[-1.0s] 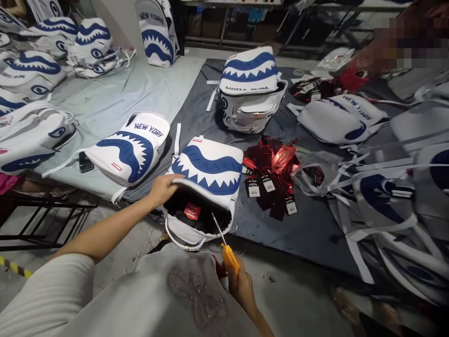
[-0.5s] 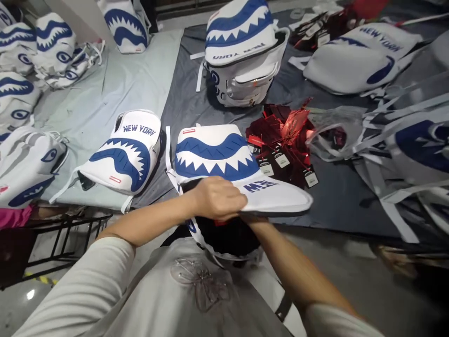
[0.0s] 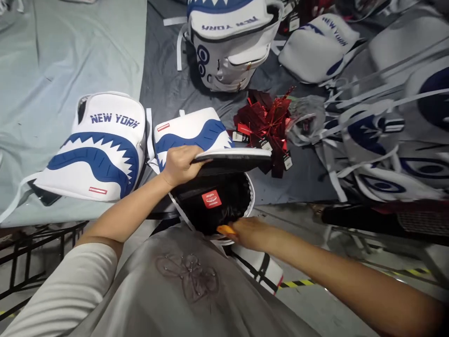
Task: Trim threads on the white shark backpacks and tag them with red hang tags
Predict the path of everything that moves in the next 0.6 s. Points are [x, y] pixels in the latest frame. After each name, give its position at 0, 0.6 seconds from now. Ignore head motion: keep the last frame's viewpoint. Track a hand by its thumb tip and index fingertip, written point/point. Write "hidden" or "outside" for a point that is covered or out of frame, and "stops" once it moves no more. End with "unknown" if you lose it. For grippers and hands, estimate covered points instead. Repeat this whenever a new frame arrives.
orange air blow gun: [226, 230] [247, 214]
right hand: [230, 226]/[238, 225] [245, 212]/[252, 217]

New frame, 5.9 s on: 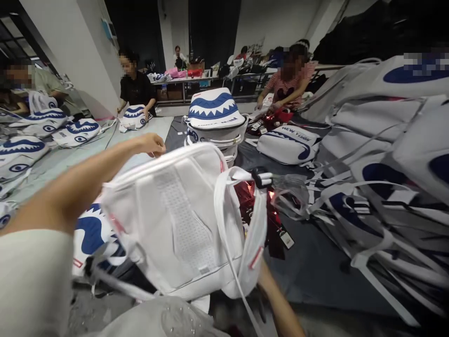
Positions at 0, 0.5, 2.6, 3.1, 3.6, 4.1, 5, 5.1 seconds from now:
orange air blow gun: [243, 275] [256, 306] [238, 234] [248, 314] [207, 316] [215, 300] outside outside
white shark backpack: [173, 191] [187, 230] [179, 236] [180, 238] [180, 235] [179, 238] [174, 244] [175, 244]
left hand: [169, 147]/[160, 148] [188, 267]/[184, 248] [178, 256]/[185, 258] [156, 269]/[156, 261] [144, 248]/[163, 251] [139, 250]/[162, 252] [151, 277]/[154, 265] [158, 294]/[157, 268]

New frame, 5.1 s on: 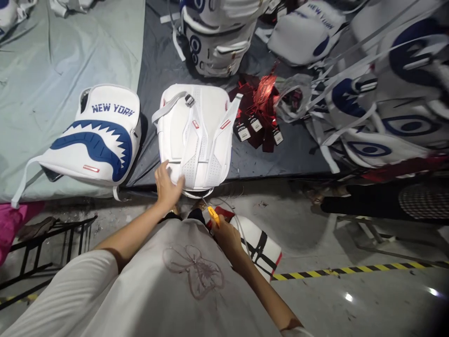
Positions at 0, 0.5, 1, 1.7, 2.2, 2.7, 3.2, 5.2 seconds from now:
orange air blow gun: [213, 216] [236, 227] [228, 200] hidden hidden [240, 142] [224, 179] [240, 147]
white shark backpack: [195, 137] [197, 131] [207, 151] [228, 151] [204, 134] [199, 143] [211, 142] [205, 127]
left hand: [187, 176]/[180, 162] [198, 158]/[205, 145] [191, 209]/[192, 198] [235, 168]/[233, 170] [213, 140]/[209, 141] [201, 131]/[202, 135] [211, 125]/[209, 131] [198, 181]/[200, 176]
right hand: [212, 219]/[216, 221] [231, 229]/[229, 218] [227, 198]/[226, 194] unknown

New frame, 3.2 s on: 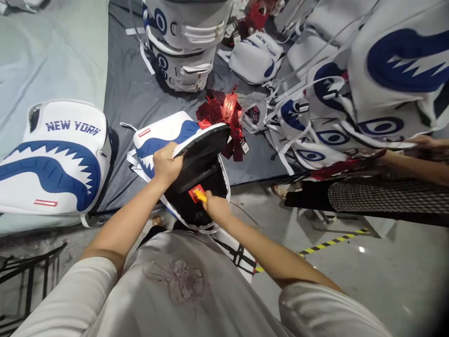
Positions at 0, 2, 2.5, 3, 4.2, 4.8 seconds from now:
orange air blow gun: [201, 196] [213, 164] [200, 169] [188, 173] [188, 175] [193, 173]
white shark backpack: [184, 167] [179, 145] [182, 146] [178, 150] [182, 150] [184, 148]
left hand: [182, 151]/[181, 156] [176, 200]/[178, 193] [182, 205]/[186, 196] [175, 161]/[171, 131] [172, 155]/[178, 138] [171, 155]/[176, 137]
right hand: [201, 203]/[204, 198] [198, 146]/[199, 152] unknown

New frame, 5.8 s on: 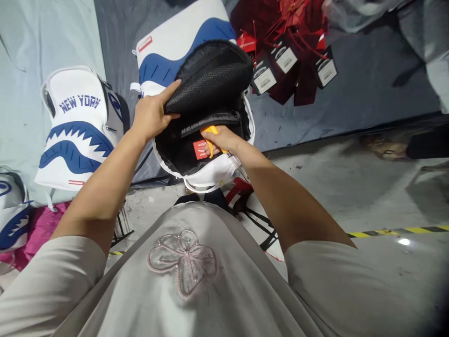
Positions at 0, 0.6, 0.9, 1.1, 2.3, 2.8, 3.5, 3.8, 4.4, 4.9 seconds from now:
orange air blow gun: [211, 134] [212, 129] [209, 131] [209, 133] hidden [217, 131] [239, 148] [207, 164] [200, 145] [193, 150]
white shark backpack: [195, 94] [205, 92] [208, 95] [208, 92] [207, 87] [201, 93] [188, 99] [190, 100] [164, 95] [162, 89]
left hand: [177, 118]/[177, 82] [176, 120]/[182, 92] [176, 118]/[182, 99] [174, 115]/[182, 93] [178, 115]/[183, 85] [182, 116]/[186, 88] [187, 119]/[168, 74] [160, 99]/[155, 97] [151, 79]/[146, 85] [148, 70]/[144, 81]
right hand: [201, 134]/[204, 136] [203, 132]/[206, 131] [201, 134]/[205, 135] [202, 137]/[206, 139] [191, 131]/[194, 127] [212, 137]/[217, 135] [244, 151]/[251, 147] [211, 170]/[218, 153] [197, 152]/[211, 137] [191, 160]/[204, 152]

